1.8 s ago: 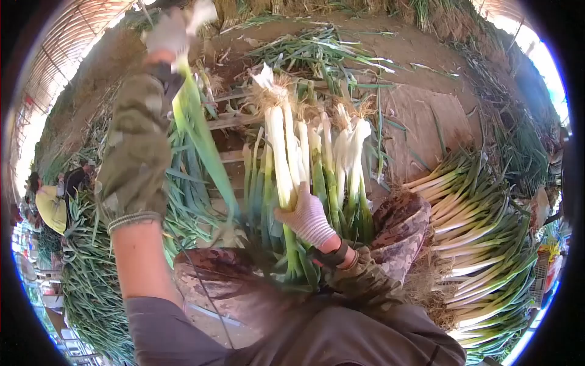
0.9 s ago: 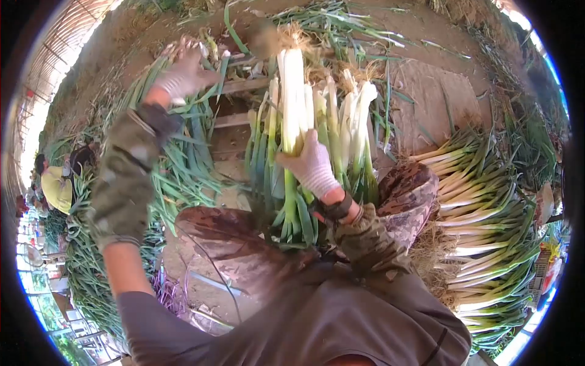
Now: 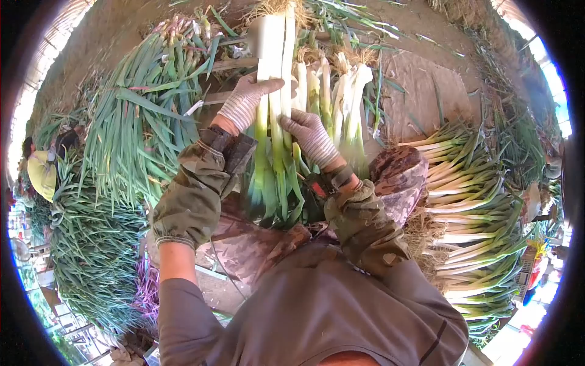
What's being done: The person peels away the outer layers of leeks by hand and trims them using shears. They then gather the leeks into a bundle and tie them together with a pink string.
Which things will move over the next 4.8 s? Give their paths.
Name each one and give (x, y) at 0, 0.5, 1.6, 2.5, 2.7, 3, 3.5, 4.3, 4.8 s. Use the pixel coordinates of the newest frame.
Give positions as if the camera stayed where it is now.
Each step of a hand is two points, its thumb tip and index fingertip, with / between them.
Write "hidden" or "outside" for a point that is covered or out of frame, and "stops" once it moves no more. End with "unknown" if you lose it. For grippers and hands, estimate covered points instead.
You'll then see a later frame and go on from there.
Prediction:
bunch of leeks: (274, 110) (265, 125) (215, 144) (233, 105) (246, 92) (244, 85) (393, 173) (477, 222) (475, 211)
left hand: (280, 81)/(283, 78) (279, 76)/(273, 65) (196, 111)/(194, 111) (180, 44)/(194, 47) (266, 50)/(265, 52) (246, 41)/(244, 38) (386, 144)/(390, 120) (260, 131)/(267, 110) (259, 151)/(257, 146)
right hand: (281, 120)/(277, 120) (286, 118)/(283, 115) (254, 132)/(248, 119) (240, 125)/(219, 95) (246, 130)/(233, 103) (297, 124)/(280, 104) (405, 95)/(403, 86) (459, 218)/(458, 215) (466, 192)/(474, 201)

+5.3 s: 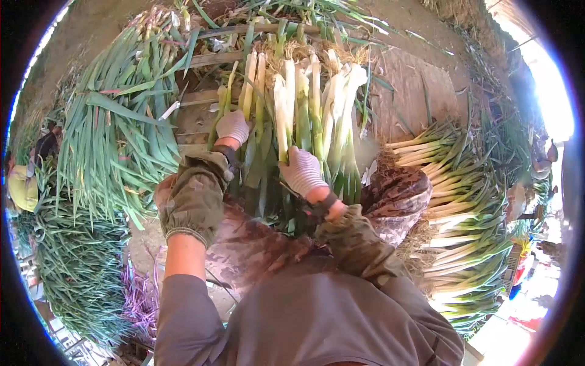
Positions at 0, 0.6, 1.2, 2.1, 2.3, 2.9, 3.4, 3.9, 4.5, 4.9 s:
bunch of leeks: (284, 142) (277, 98) (221, 103) (160, 120) (180, 111) (206, 110) (223, 119) (233, 153) (241, 180) (243, 188)
left hand: (249, 122)/(240, 121) (216, 103)/(214, 103) (229, 109)/(231, 104) (166, 109)/(166, 105) (191, 108)/(191, 103) (210, 109)/(206, 99) (227, 121)/(234, 111) (230, 102)/(216, 75) (239, 95)/(247, 87) (178, 12)/(181, 10)
right hand: (281, 163)/(293, 158) (276, 119)/(293, 107) (235, 123)/(242, 99) (243, 128)/(259, 124) (243, 125)/(253, 121) (230, 120)/(238, 115) (223, 135)/(240, 104) (236, 169)/(244, 142) (243, 201)/(234, 157) (247, 204)/(241, 165)

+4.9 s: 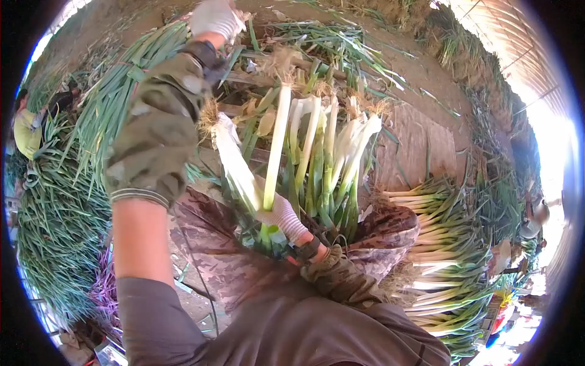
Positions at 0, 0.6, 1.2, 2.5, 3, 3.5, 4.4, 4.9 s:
bunch of leeks: (261, 197) (289, 183) (295, 190) (325, 197) (349, 198) (364, 178) (324, 142) (292, 131)
peeled leek outer leaf: hidden hidden hidden (277, 93) (197, 47) (300, 22) hidden hidden
left hand: (249, 27)/(250, 26) (225, 52)/(223, 44) (285, 138)/(280, 112) (287, 105)/(295, 94) (189, 15)/(189, 20) (309, 20)/(307, 5) (361, 89)/(367, 84) (343, 79)/(344, 64)
right hand: (257, 214)/(260, 178) (282, 194)/(290, 164) (289, 201)/(297, 165) (314, 215)/(317, 176) (341, 209)/(350, 178) (355, 182)/(367, 159) (315, 157)/(314, 136) (405, 53)/(389, 9)

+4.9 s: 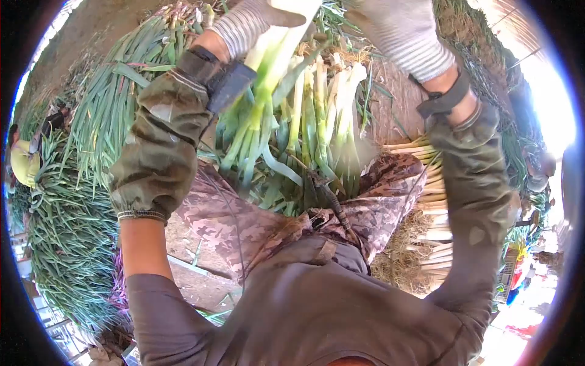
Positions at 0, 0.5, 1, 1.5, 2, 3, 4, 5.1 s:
bunch of leeks: (270, 73) (319, 68) outside (386, 69) (463, 275) hidden hidden hidden
bunch of leeks: hidden hidden hidden hidden hidden (298, 127) (287, 121) (327, 139)
peeled leek outer leaf: hidden hidden hidden hidden hidden hidden (267, 100) (190, 70)
left hand: (307, 17)/(308, 7) (296, 77)/(302, 57) (190, 68)/(189, 51) (261, 101)/(256, 75) (216, 81)/(214, 55) (296, 126)/(291, 120) (262, 68)/(247, 46) (307, 101)/(297, 101)
right hand: outside (407, 3)/outside (475, 32)/(480, 27) (434, 98)/(432, 84) (443, 272)/(444, 279) (329, 136)/(328, 133) (286, 111)/(282, 116) (319, 128)/(320, 126)

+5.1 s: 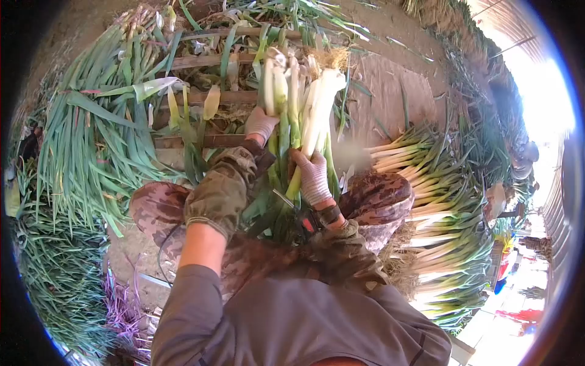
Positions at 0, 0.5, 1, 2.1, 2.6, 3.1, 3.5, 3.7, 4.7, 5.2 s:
bunch of leeks: (303, 165) (273, 155) (274, 161) (260, 202) (349, 183) (425, 76) (381, 109) (378, 118) (359, 98) (356, 92)
left hand: (279, 116)/(267, 114) (268, 110)/(252, 117) (219, 6)/(224, 9) (307, 59)/(309, 46) (329, 138)/(343, 86) (232, 99)/(227, 77) (312, 85)/(314, 88) (317, 90)/(318, 92) (313, 89)/(300, 74) (291, 218)/(296, 213)
right hand: (293, 154)/(294, 149) (267, 146)/(264, 140) (266, 166)/(269, 162) (348, 71)/outside (456, 89)/(451, 68) (478, 142)/(483, 132) (442, 159)/(449, 151) (415, 175)/(427, 170) (380, 184)/(385, 173) (373, 163)/(380, 158)

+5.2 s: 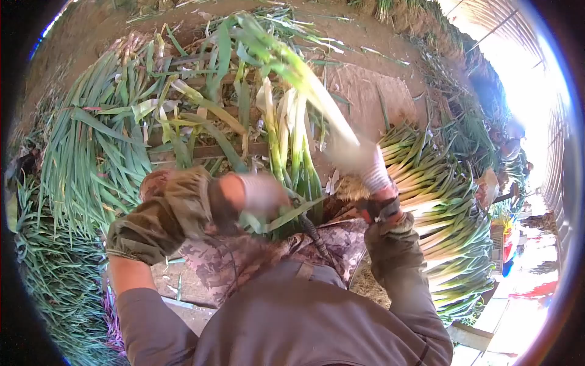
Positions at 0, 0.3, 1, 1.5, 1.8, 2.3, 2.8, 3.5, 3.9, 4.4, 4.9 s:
bunch of leeks: (308, 84) (461, 110) (456, 262) (448, 260) stops
bunch of leeks: (272, 137) (272, 137) (271, 136) (263, 130) (264, 138) (257, 148) (294, 149) (306, 165) (275, 159) (272, 151) (269, 158)
peeled leek outer leaf: hidden hidden hidden hidden (255, 111) (232, 108) (161, 61) (171, 118) stops
left hand: (272, 206)/(277, 203) (171, 59)/(162, 49) (282, 150)/(264, 151) (266, 152)/(264, 146) (250, 140)/(251, 137) (241, 78)/(240, 70) (163, 56)/(158, 48) (282, 165)/(268, 159) (257, 149)/(257, 146) (266, 130)/(252, 107) (254, 133)/(258, 123)
right hand: (342, 151)/(351, 147) (452, 170)/(454, 173) (443, 254)/(448, 263) (259, 146)/(265, 147) (251, 154)/(263, 148) (253, 168)/(257, 169) (282, 168)/(281, 164) (294, 165)/(294, 162) (270, 160)/(269, 156) (266, 156)/(264, 152) (269, 156)/(264, 159)

